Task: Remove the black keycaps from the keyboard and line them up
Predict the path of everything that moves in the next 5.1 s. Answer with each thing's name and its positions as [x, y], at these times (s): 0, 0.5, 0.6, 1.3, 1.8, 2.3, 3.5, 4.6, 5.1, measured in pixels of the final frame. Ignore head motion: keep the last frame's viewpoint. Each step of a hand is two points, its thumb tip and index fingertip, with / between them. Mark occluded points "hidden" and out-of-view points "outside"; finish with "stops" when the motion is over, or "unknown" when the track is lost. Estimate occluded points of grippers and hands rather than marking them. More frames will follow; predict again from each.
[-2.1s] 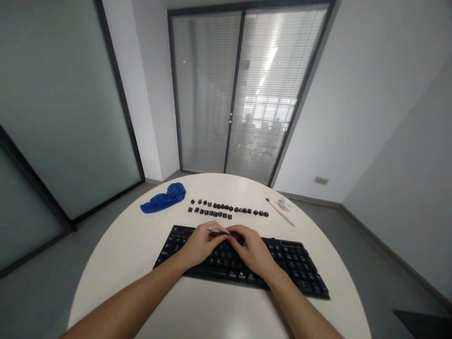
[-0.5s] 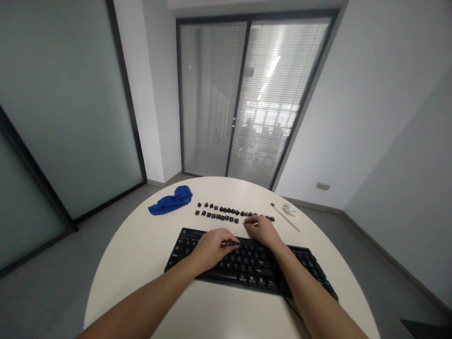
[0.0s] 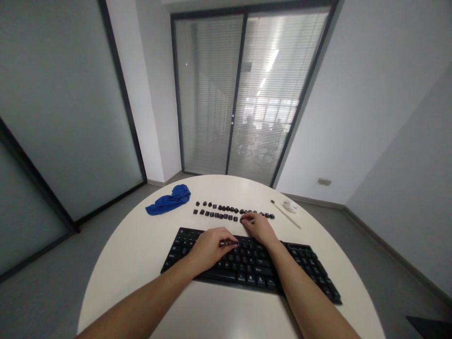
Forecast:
black binder clip: [229, 242] [225, 238] [225, 235] [224, 230] [227, 229] [234, 226] [228, 228] [230, 232] [234, 237]
left hand: [237, 246]/[238, 244] [235, 240]/[237, 240] [234, 238]/[237, 238] [232, 233]/[234, 238] [234, 233]/[235, 240] [238, 231]/[237, 238] [234, 231]/[238, 237] [238, 236]/[242, 236] [240, 241]/[243, 242]
right hand: [243, 220]/[242, 218] [242, 219]/[241, 216] [243, 218]/[243, 215] [249, 250]/[243, 238] [249, 255]/[244, 240] [247, 255]/[244, 240] [240, 244]/[237, 241] [241, 232]/[236, 234] [247, 228]/[244, 226]

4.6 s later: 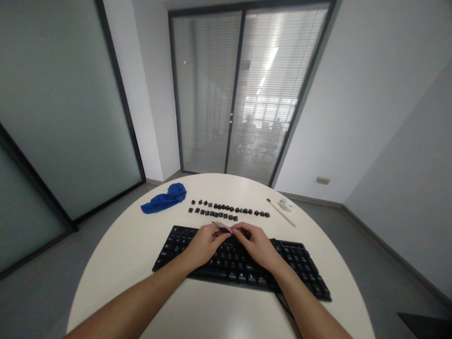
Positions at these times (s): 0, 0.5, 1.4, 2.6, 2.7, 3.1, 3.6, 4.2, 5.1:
black keyboard: [239, 260] [239, 260] [239, 260] [239, 260] [239, 260] [234, 258] [229, 258] stops
black binder clip: [223, 230] [227, 235] [225, 236] [225, 236] [226, 236] [221, 231] [220, 227] [231, 225] [227, 230]
black keycap: [234, 231] [240, 226] [240, 218] stops
right hand: [234, 230]/[229, 232] [241, 226]/[238, 224] [243, 218]/[238, 216] [237, 217]/[233, 214] [237, 217]/[234, 214] [244, 221]/[244, 220] [237, 244]/[234, 239] stops

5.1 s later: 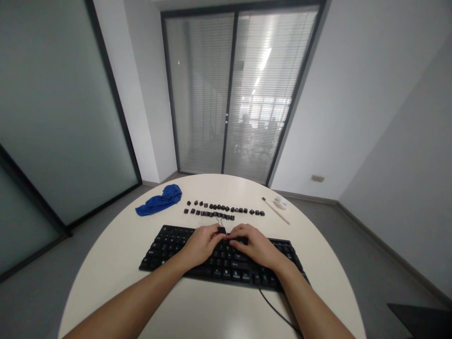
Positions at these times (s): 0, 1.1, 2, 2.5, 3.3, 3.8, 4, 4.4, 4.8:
black binder clip: [222, 230] [218, 225] [221, 233] [223, 239] [223, 240] [223, 240] [222, 237] [221, 232] [217, 225]
black keycap: hidden hidden [231, 231] [235, 228] [242, 222] [236, 218] stops
left hand: [225, 234]/[226, 240] [225, 229]/[229, 232] [227, 235]/[232, 236] [229, 240]/[233, 242] stops
right hand: [231, 243]/[226, 239] [230, 239]/[226, 232] [233, 234]/[225, 230] [236, 228]/[233, 226] [244, 221]/[241, 221] [238, 217]/[235, 215] [238, 216]/[236, 214] [239, 228]/[237, 228] [239, 240]/[236, 239]

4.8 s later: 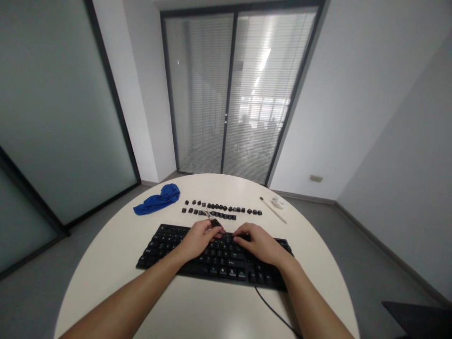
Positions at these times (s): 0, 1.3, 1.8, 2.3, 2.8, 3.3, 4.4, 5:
black binder clip: [215, 223] [228, 229] [225, 231] [226, 232] [222, 227] [220, 226] [224, 232] [224, 234]
black keycap: hidden hidden hidden hidden hidden [230, 230] [240, 223] [243, 220]
left hand: [223, 227]/[224, 231] [230, 234]/[227, 241] [229, 235]/[227, 242] [230, 235]/[230, 242] [227, 230]/[229, 235] [227, 229]/[230, 229] [228, 235]/[232, 237] [228, 237]/[232, 237]
right hand: [236, 238]/[233, 238] [235, 239]/[233, 239] [235, 241]/[227, 240] [230, 243]/[229, 240] [229, 235]/[226, 234] [230, 236]/[228, 231] [243, 222]/[238, 221] [246, 218]/[244, 220]

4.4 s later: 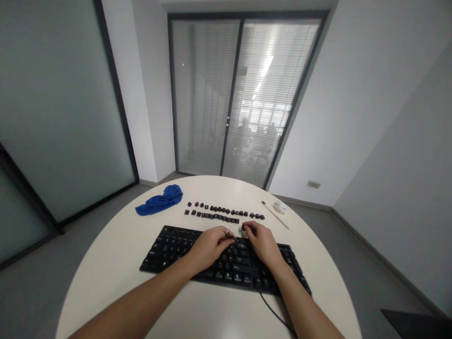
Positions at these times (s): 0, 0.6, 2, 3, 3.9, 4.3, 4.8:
black keyboard: [225, 260] [225, 260] [225, 260] [213, 265] stops
black binder clip: [229, 236] [229, 238] [228, 236] [221, 228] [231, 237] [232, 238] [234, 242]
left hand: [233, 239]/[237, 241] [233, 241]/[237, 241] [233, 238]/[236, 239] [227, 233]/[226, 239] [232, 242]/[227, 249] [233, 244]/[228, 250] [235, 247]/[232, 253]
right hand: [247, 226]/[242, 225] [249, 222]/[246, 224] [244, 221]/[243, 219] [239, 248]/[234, 240] stops

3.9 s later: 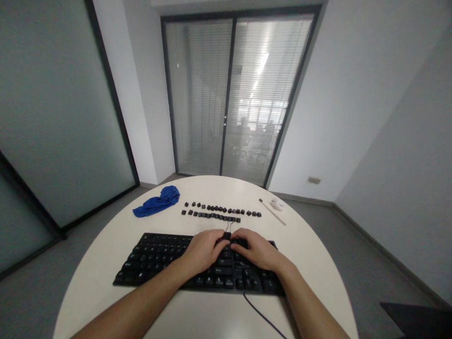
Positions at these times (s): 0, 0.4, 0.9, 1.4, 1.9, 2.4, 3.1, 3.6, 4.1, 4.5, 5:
left hand: [228, 240]/[223, 247] [228, 242]/[223, 248] [230, 244]/[227, 251] [226, 236]/[226, 245] [227, 244]/[222, 250] [229, 241]/[222, 248] [228, 235]/[226, 242] [227, 245]/[225, 249] [221, 242]/[216, 247] [222, 241]/[213, 250] [222, 240]/[212, 249]

